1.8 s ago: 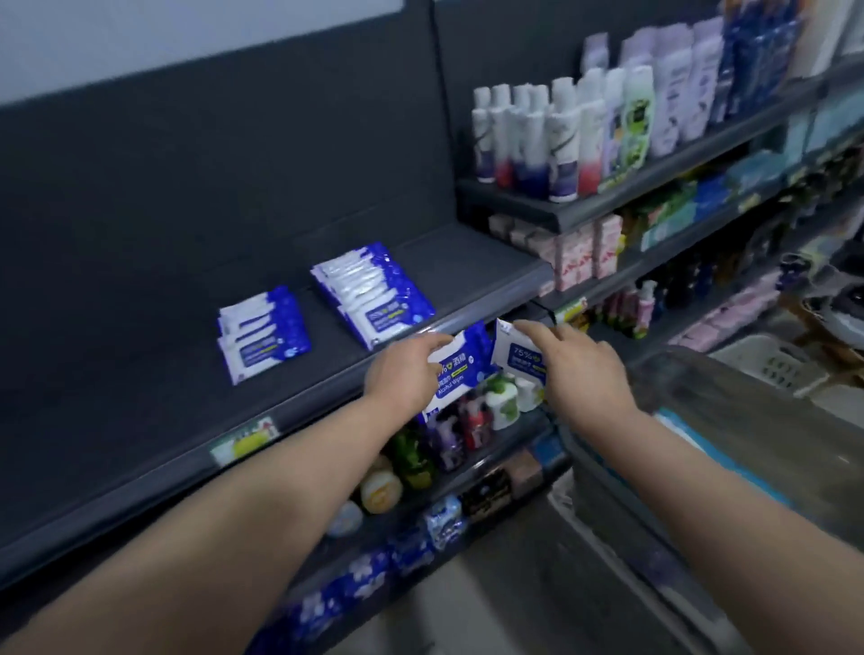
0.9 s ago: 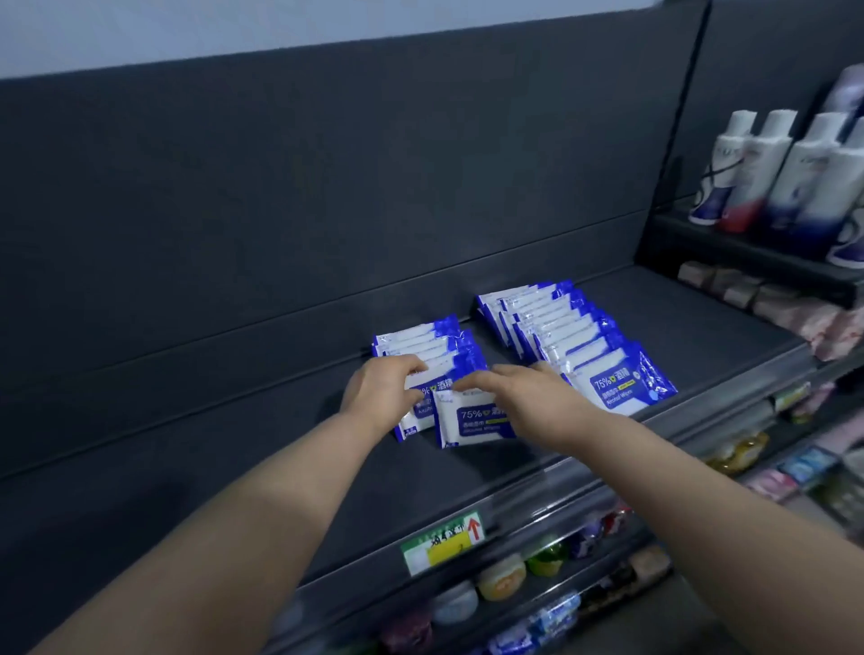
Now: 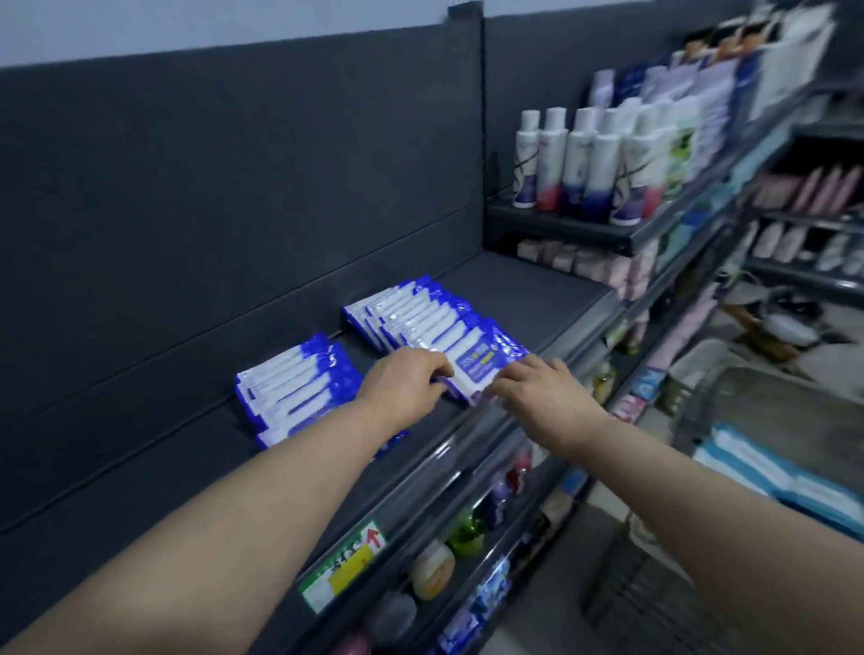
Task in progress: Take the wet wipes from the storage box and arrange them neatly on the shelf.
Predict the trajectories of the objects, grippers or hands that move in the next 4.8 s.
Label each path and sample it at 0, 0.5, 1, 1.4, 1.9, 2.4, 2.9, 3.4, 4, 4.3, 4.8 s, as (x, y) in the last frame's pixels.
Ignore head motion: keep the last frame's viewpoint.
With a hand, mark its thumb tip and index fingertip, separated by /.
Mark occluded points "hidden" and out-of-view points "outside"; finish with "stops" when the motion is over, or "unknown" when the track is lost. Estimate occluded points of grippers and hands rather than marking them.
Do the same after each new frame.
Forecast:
dark blue alcohol wipes pack: hidden (809, 614) (809, 614) (809, 614) (799, 609) outside outside (823, 391) (572, 385) (434, 379) (445, 368)
dark blue alcohol wipes pack: hidden hidden hidden hidden hidden (833, 609) (831, 541) (758, 422) (519, 424) (334, 431) (366, 455)
left hand: (440, 382)/(451, 372) (805, 447)/(811, 434) (832, 499)/(838, 499) (801, 525)/(806, 529) (799, 537)/(798, 538) (807, 572)/(816, 579) (817, 524)/(813, 517) (743, 411)/(751, 403) (507, 403)/(503, 405) (339, 391)/(335, 381) (393, 421)/(392, 376)
right hand: (508, 411)/(487, 400) outside outside outside/(855, 575) (842, 608)/(817, 577) outside outside outside (620, 401)/(608, 357) (468, 388)/(464, 350) (466, 376)/(473, 342)

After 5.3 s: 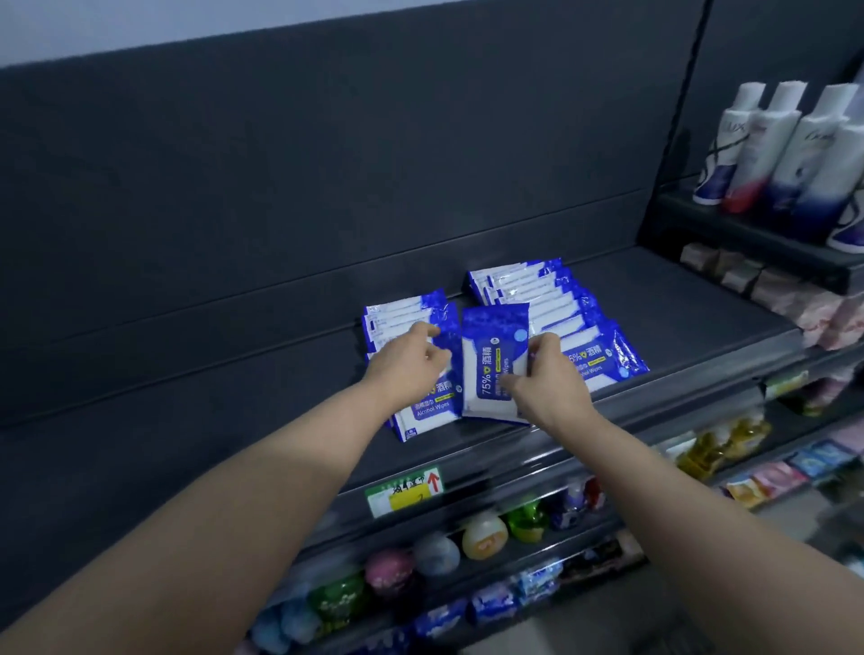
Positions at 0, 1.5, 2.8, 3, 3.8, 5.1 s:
left hand: (447, 355)/(435, 335) (635, 422)/(647, 419) outside outside outside/(852, 605) outside
right hand: (503, 373)/(525, 352) (705, 472)/(691, 449) outside outside outside outside

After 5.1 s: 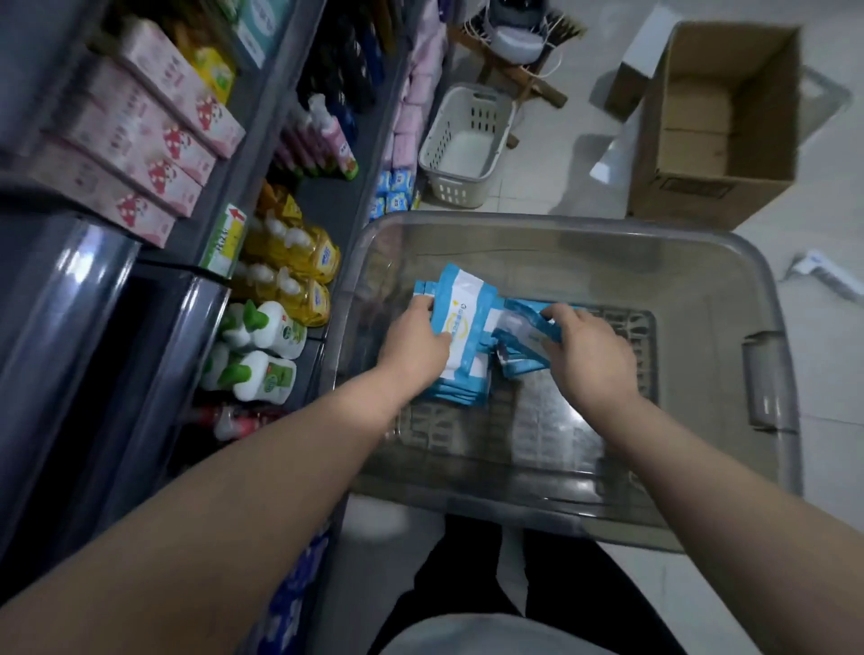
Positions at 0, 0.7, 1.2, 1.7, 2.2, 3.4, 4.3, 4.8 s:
teal and white wipes pack: (462, 321) outside hidden outside outside outside stops
teal and white wipes pack: (527, 331) outside outside outside outside outside stops
left hand: (443, 332)/(437, 307) outside unknown
right hand: (551, 337)/(549, 311) outside unknown

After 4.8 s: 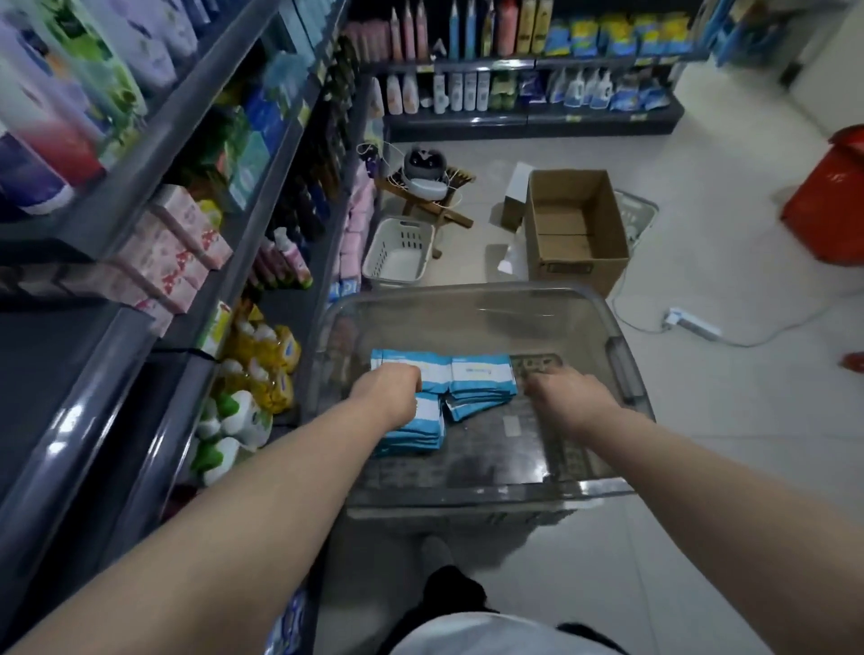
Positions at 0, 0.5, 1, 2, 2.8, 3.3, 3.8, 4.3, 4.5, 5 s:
teal and white wipes pack: (417, 369) (417, 369) (417, 369) (415, 370) (275, 462) outside hidden hidden hidden hidden
teal and white wipes pack: (482, 371) (482, 371) (469, 383) (473, 385) (367, 413) outside hidden hidden hidden hidden
left hand: (404, 391)/(416, 379) (402, 383)/(412, 376) (395, 379)/(402, 370) (399, 377)/(395, 362) (247, 471)/(234, 425) unknown
right hand: (538, 390)/(526, 384) (500, 374)/(488, 366) (478, 381)/(475, 362) (471, 371)/(469, 363) (387, 400)/(354, 382) outside unknown

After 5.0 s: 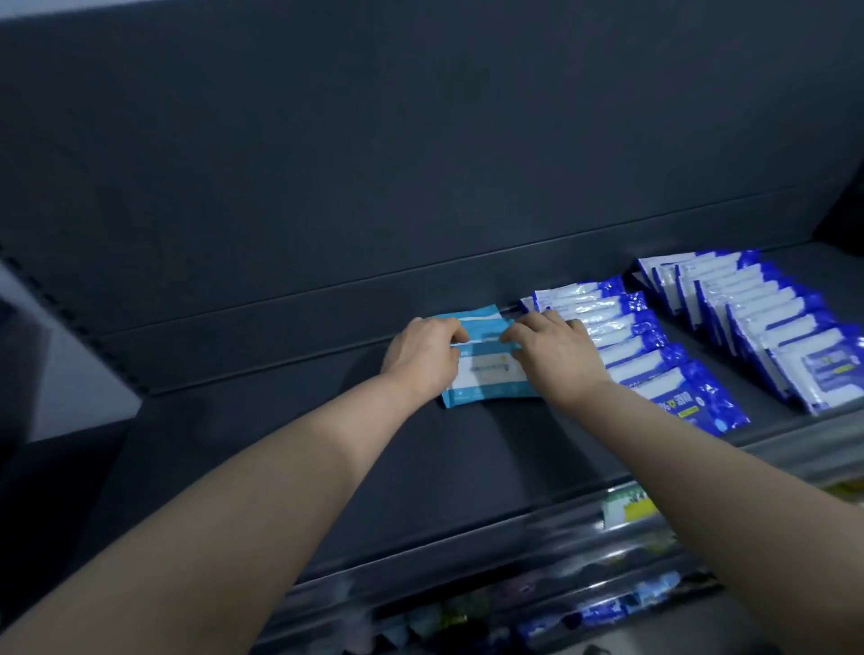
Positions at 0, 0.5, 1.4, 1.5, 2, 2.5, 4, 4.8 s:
left hand: (449, 342)/(464, 332) (753, 399)/(776, 394) outside outside outside outside outside outside/(852, 585)
right hand: (514, 346)/(502, 331) outside/(840, 452) outside outside outside outside outside outside

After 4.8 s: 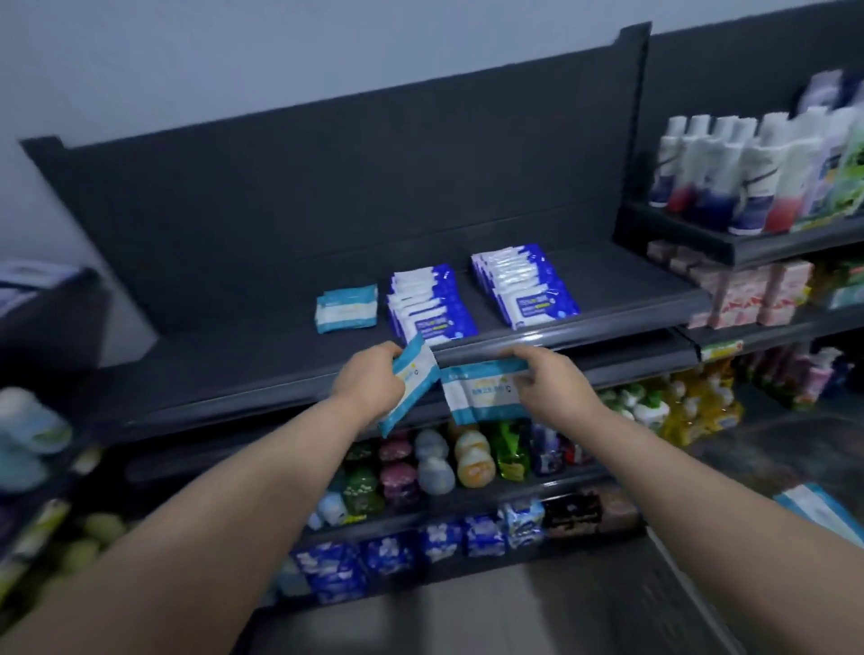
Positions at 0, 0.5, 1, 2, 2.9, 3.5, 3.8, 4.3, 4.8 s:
teal and white wipes pack: (409, 382) (291, 341) (339, 323) (343, 311) hidden hidden hidden hidden hidden
teal and white wipes pack: (486, 389) (361, 340) (369, 321) (344, 326) hidden hidden hidden hidden hidden
left hand: (392, 378)/(406, 355) (273, 338)/(285, 324) (333, 321)/(335, 307) (345, 286)/(358, 287) (674, 466)/(694, 463) (846, 505)/outside (851, 513)/outside (819, 531)/(832, 538) (774, 519)/(786, 517)
right hand: (520, 378)/(496, 352) (392, 324)/(372, 310) (392, 302)/(375, 300) (377, 306)/(377, 301) (847, 583)/(831, 548) outside outside outside outside

